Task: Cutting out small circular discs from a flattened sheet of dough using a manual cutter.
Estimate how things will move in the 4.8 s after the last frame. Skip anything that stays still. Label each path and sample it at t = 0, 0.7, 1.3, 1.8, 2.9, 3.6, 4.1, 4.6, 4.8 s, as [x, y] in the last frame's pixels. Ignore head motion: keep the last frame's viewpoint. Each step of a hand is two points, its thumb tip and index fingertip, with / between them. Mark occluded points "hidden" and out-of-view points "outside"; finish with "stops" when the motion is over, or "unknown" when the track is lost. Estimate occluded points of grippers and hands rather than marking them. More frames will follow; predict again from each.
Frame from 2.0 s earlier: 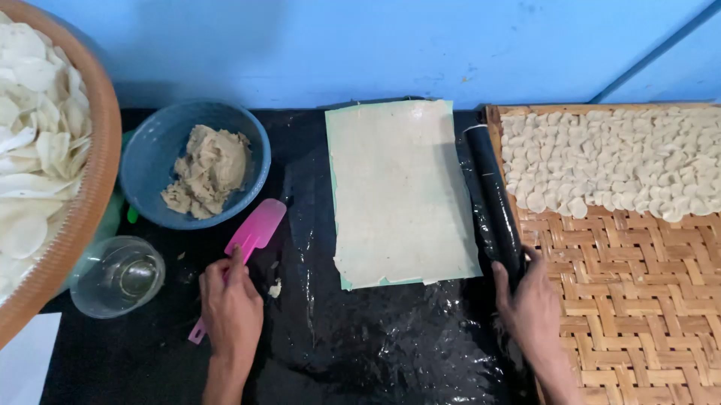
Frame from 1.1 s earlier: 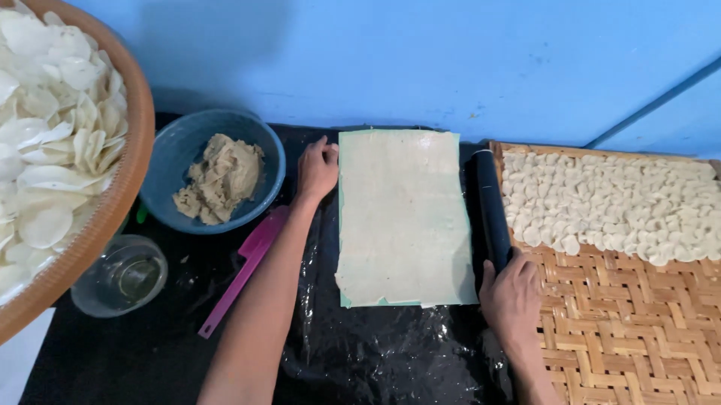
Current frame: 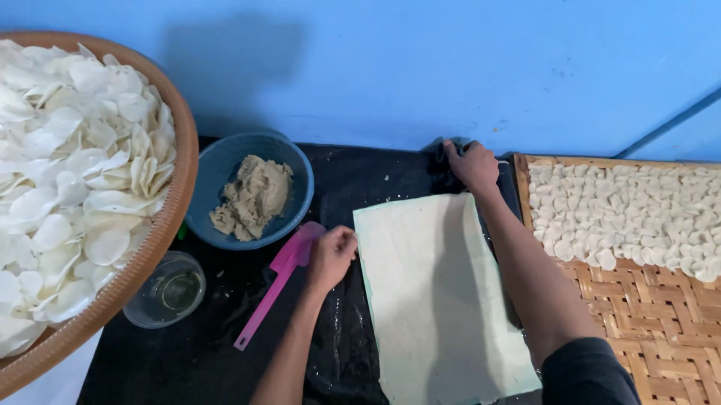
flattened dough sheet on green plastic: [437, 299] [440, 304] [442, 301] [440, 317] stops
small black round cutter: [457, 149] [511, 230] [478, 197] [487, 215] [378, 236] [404, 234] [393, 236] [422, 223] [424, 230]
left hand: [354, 235]/[355, 239] [357, 244]/[356, 249] [356, 235]/[353, 214] [354, 237]/[359, 221] [354, 239]/[360, 224] stops
right hand: [446, 142]/[469, 151] [494, 231]/[525, 223] [460, 194]/[481, 190] [475, 215]/[497, 209] [366, 246]/[382, 225] [398, 243]/[414, 221] [386, 238]/[404, 228] [410, 232]/[428, 218] [415, 239]/[435, 221]

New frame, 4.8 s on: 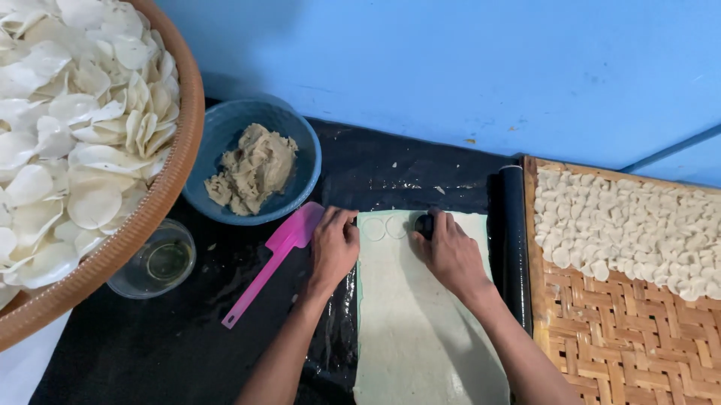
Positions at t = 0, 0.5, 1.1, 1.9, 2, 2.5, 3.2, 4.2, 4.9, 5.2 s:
small black round cutter: [425, 225] [415, 227] [451, 222] [435, 225] [438, 223] [462, 226] [495, 220] [471, 241] [459, 243] [453, 244]
right hand: [415, 233]/[437, 217] [405, 226]/[427, 220] [439, 230]/[462, 219] [424, 225]/[449, 222] [433, 224]/[456, 221] [450, 229]/[474, 221] [480, 218]/[499, 222] [459, 244]/[483, 240] [446, 249]/[471, 242] [444, 245]/[468, 241]

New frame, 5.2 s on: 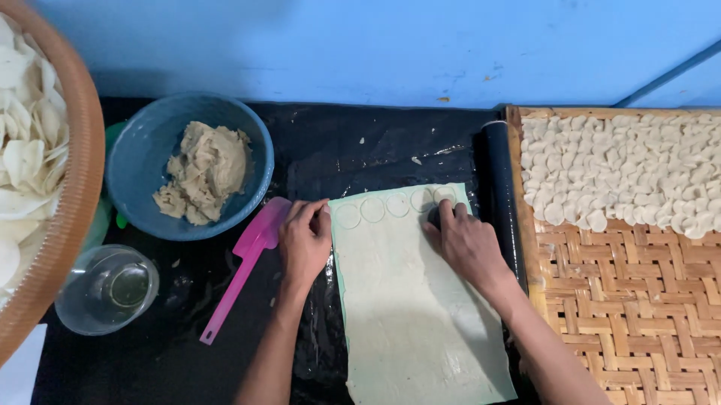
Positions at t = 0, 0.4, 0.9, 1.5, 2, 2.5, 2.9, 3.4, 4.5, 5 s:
small black round cutter: [437, 217] [437, 214] [424, 220] [415, 218] [415, 226] [395, 224] [398, 220] [385, 226] [362, 230] [359, 229]
right hand: [427, 221]/[452, 211] [425, 222]/[451, 211] [411, 230]/[437, 214] [406, 224]/[431, 213] [406, 237]/[429, 217] [389, 226]/[406, 215] [385, 233]/[404, 218] [374, 238]/[395, 214] [351, 240]/[373, 224] [349, 240]/[370, 226]

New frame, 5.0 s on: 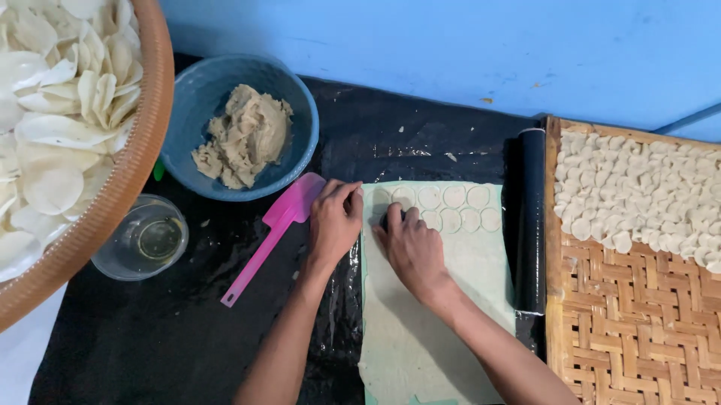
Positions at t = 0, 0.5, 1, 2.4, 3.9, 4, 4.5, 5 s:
small black round cutter: [388, 222] [368, 224] [366, 223] [377, 246] [428, 239] [436, 242] [422, 243] [423, 244]
right hand: [377, 230]/[399, 220] [358, 234]/[379, 218] [362, 229]/[377, 216] [368, 254]/[391, 241] [414, 248]/[434, 230] [424, 251]/[446, 232] [411, 251]/[433, 234] [412, 250]/[436, 237]

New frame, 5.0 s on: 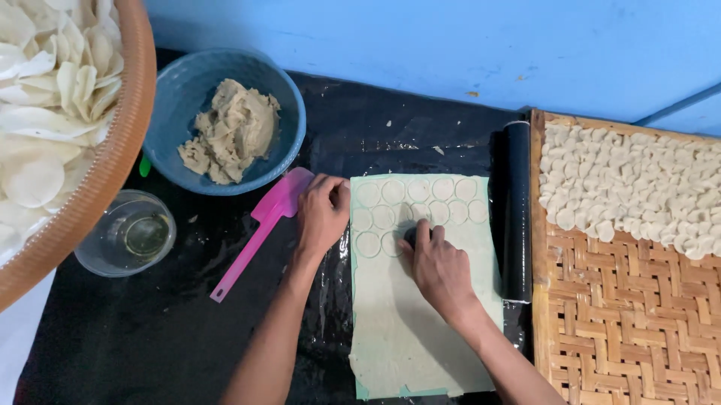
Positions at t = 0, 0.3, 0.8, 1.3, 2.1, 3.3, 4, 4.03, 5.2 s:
flattened dough sheet on green plastic: [426, 280] [425, 282] [420, 278] [420, 276] [421, 277] [416, 275] [415, 274] [415, 274] [419, 265]
small black round cutter: [412, 236] [444, 234] [434, 233] [431, 232] [460, 231] [482, 224] [470, 222] [471, 222] [453, 188]
right hand: [401, 242]/[426, 229] [433, 239]/[453, 226] [424, 244]/[444, 220] [420, 240]/[441, 226] [450, 243]/[468, 216] [472, 235]/[493, 211] [461, 228]/[484, 220] [461, 228]/[484, 220] [441, 190]/[466, 172]

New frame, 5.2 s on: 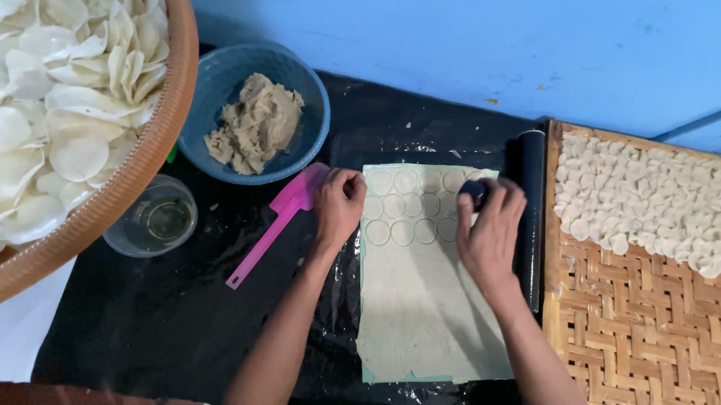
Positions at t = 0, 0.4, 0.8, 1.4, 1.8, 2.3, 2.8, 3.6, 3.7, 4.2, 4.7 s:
flattened dough sheet on green plastic: [434, 269] [430, 265] [431, 264] [432, 267] [431, 266] [431, 266] [432, 267] [432, 267] [432, 268] [432, 267] [421, 258]
small black round cutter: [474, 194] [379, 253] [374, 251] [411, 249] [407, 258] [400, 253] [401, 254] [425, 255] [423, 254] [421, 255] [456, 244]
left hand: [360, 176]/[357, 180] [359, 175]/[357, 179] [361, 176]/[357, 179] [362, 175]/[359, 179] [361, 176]/[358, 181] [361, 177]/[359, 181] [363, 178]/[359, 183] [360, 177]/[357, 182] [360, 178]/[356, 183] [359, 178]/[356, 182] [346, 171]/[345, 174]
right hand: [463, 195]/[488, 179] [368, 267]/[385, 236] [361, 264]/[384, 241] [397, 259]/[419, 244] [398, 271]/[417, 246] [387, 265]/[412, 251] [389, 267]/[413, 249] [417, 265]/[437, 245] [411, 263]/[435, 251] [413, 262]/[436, 247] [444, 252]/[466, 233]

